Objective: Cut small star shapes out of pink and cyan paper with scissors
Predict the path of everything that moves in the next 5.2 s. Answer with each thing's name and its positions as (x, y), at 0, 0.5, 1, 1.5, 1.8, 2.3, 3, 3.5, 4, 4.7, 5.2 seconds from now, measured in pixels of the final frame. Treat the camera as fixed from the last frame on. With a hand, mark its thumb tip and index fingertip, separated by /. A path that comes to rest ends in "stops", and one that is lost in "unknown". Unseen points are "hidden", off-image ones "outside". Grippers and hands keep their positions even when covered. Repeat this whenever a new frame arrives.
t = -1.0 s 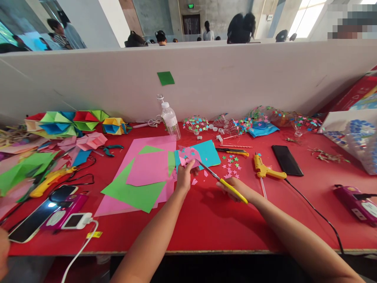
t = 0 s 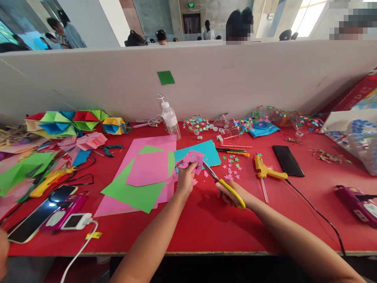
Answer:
pink paper with star cutouts: (191, 160) (192, 160) (192, 160) (192, 160) (191, 160) (192, 160) (192, 160) (193, 160) (193, 160) (195, 157) (190, 152)

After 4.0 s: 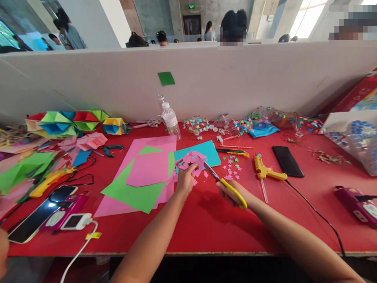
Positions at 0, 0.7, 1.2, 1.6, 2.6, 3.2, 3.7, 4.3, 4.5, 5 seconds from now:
pink paper with star cutouts: (193, 160) (195, 157) (191, 152) (190, 153) (193, 150) stops

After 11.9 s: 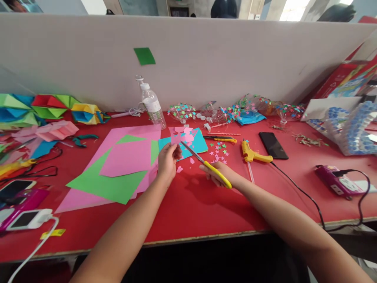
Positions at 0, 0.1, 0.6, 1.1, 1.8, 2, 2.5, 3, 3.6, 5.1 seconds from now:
yellow-handled scissors: (206, 164) (207, 162) (214, 164) (212, 169) stops
pink paper with star cutouts: (183, 137) (182, 137) (186, 137) (186, 139) (186, 138) (182, 138) (189, 141) stops
left hand: (178, 144)/(177, 148) (177, 143)/(176, 147) (178, 145)/(179, 152) (177, 146)/(176, 152) (177, 145)/(176, 151) (176, 144)/(175, 150) (181, 147)/(182, 154) stops
right hand: (197, 166)/(210, 179) (197, 164)/(210, 177) (204, 168)/(215, 180) (204, 175)/(211, 186) (204, 175)/(211, 187) (204, 175)/(212, 187) (204, 172)/(213, 186) stops

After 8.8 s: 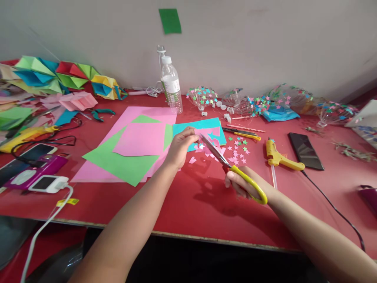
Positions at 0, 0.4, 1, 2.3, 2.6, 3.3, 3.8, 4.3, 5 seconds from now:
pink paper with star cutouts: (207, 138) (208, 138) (208, 138) (206, 140) (206, 140) (208, 141) (208, 141) (208, 140) (197, 133)
left hand: (198, 137)/(197, 144) (200, 136)/(200, 143) (198, 136)/(199, 142) (197, 136)/(197, 143) (198, 136)/(197, 143) (199, 138)/(198, 146) (199, 137)/(199, 147) (199, 136)/(199, 148) (186, 132)/(188, 141)

